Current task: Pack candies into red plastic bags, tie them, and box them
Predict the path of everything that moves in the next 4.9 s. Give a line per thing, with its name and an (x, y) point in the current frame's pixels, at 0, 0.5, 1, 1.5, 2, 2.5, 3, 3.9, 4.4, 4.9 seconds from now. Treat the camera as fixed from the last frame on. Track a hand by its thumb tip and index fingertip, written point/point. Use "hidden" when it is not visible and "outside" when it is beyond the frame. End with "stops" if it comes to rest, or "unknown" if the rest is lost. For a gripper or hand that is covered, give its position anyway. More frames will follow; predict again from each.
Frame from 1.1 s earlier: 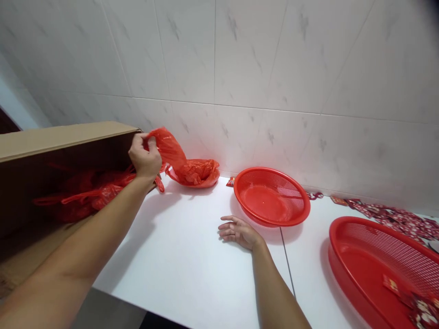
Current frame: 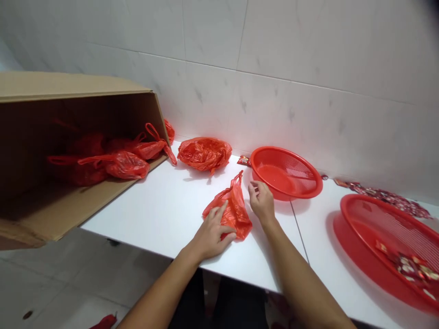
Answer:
red plastic bag: (232, 209) (248, 228) (254, 227) (255, 200) (239, 193) (237, 193) (232, 190) (240, 199) (252, 219) (257, 222)
left hand: (235, 236)/(236, 237) (226, 219)/(233, 212) (240, 246)/(243, 215) (238, 200)/(232, 197) (226, 193)/(229, 197) (225, 202)/(221, 207) (225, 200)/(219, 207) (232, 207)/(228, 206) (239, 232)/(251, 211) (241, 223)/(250, 208)
right hand: (247, 188)/(249, 184) (270, 233)/(270, 238) (282, 237)/(271, 233) (284, 190)/(273, 178) (264, 195)/(253, 188) (222, 230)/(219, 228) (246, 216)/(245, 203) (261, 213)/(259, 211) (261, 226)/(262, 221) outside

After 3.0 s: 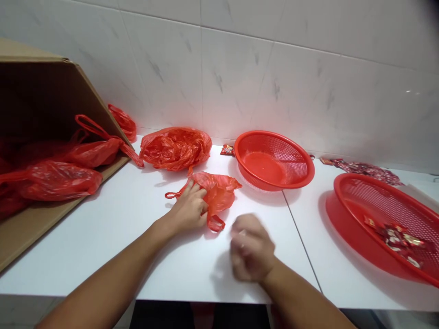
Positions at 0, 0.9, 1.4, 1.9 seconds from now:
red plastic bag: (214, 194) (226, 204) (242, 225) (249, 228)
left hand: (207, 209)/(201, 219) (217, 214)/(212, 213) (228, 245)/(240, 215) (230, 233)/(239, 212)
right hand: (234, 239)/(230, 228) (252, 220)/(250, 220) (254, 232)/(253, 225) outside

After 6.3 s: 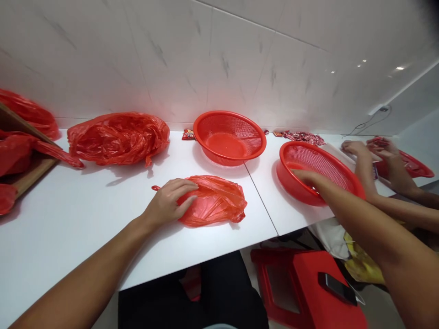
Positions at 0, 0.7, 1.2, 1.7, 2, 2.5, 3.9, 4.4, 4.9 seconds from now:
red plastic bag: (211, 201) (191, 215) (185, 204) (191, 179) (191, 177) (195, 175) (186, 165) (167, 177) (189, 154)
handful of wrapped candies: (314, 160) (311, 157) (196, 208) (210, 191) (214, 187) (195, 178) (195, 178) hidden hidden
left hand: (193, 197)/(198, 191) (178, 187)/(163, 173) (177, 189)/(171, 185) (164, 186)/(163, 188) (148, 184)/(153, 186) (149, 174)/(150, 177) (134, 169)/(122, 165) (139, 111)/(132, 108) (186, 135)/(193, 131)

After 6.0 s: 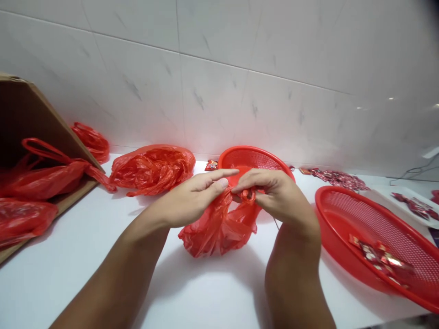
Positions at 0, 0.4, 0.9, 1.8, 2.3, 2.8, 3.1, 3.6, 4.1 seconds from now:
red plastic bag: (218, 227) (217, 217) (208, 209) (37, 196) outside stops
red plastic bag: hidden hidden hidden hidden hidden hidden hidden (180, 257) (189, 261)
red plastic bag: hidden hidden hidden hidden hidden hidden (154, 144) (206, 192) (246, 168)
left hand: (230, 187)/(239, 178) (200, 189)/(200, 194) (222, 171)/(224, 178) unknown
right hand: (245, 195)/(231, 195) (238, 191)/(240, 200) (217, 208)/(221, 218) (267, 237)/(254, 186) (311, 217)/(309, 162) (311, 242)/(297, 177) (300, 241)/(286, 183) (220, 217)/(217, 171) (277, 159)/(271, 169)

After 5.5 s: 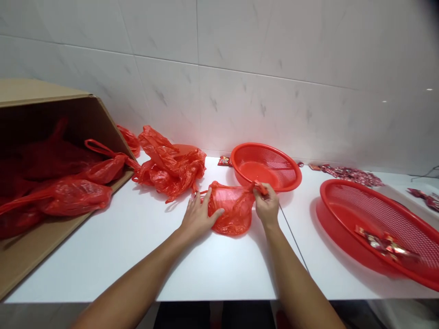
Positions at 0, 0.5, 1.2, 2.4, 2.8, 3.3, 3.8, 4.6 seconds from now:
red plastic bag: (232, 209) (228, 215) (256, 245) (257, 247) (251, 244) (241, 233) (241, 227) (263, 237)
large red mesh basket: (383, 233) (383, 233) (383, 233) (309, 208) (278, 163) (272, 152) (306, 175) (361, 210)
small pile of wrapped candies: (385, 245) (385, 245) (385, 245) (311, 229) (289, 189) (232, 214) (231, 221) (250, 234)
left hand: (223, 211)/(210, 190) (219, 208)/(224, 188) (235, 231)/(225, 227) (240, 237)/(232, 245) (225, 228)/(213, 224) (218, 220)/(207, 215) (220, 218)/(208, 215) (233, 224)/(231, 218)
right hand: (254, 189)/(252, 189) (248, 208)/(243, 218) (300, 291)/(296, 296) (340, 270)/(324, 262) (291, 230)/(298, 241) (285, 223)/(285, 235) unknown

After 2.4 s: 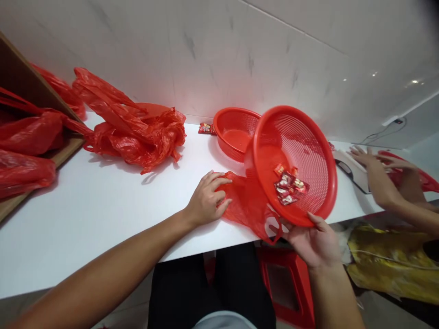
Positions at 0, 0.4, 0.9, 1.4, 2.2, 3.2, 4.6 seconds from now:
red plastic bag: (244, 206) (239, 204) (229, 196) (228, 191) (246, 198) (222, 146) (231, 151)
large red mesh basket: (292, 166) (269, 122) (260, 113) (288, 138) (321, 168) stops
small pile of wrapped candies: (289, 185) (275, 150) (220, 180) (219, 186) (235, 196) (220, 158) hidden
left hand: (227, 200)/(220, 208) (211, 194)/(199, 192) (205, 187)/(192, 183) (207, 184)/(193, 184) (219, 190)/(216, 185) (212, 83)/(205, 65) (227, 131)/(223, 118)
right hand: (308, 211)/(297, 208) (275, 186)/(279, 195) (268, 183)/(267, 193) unknown

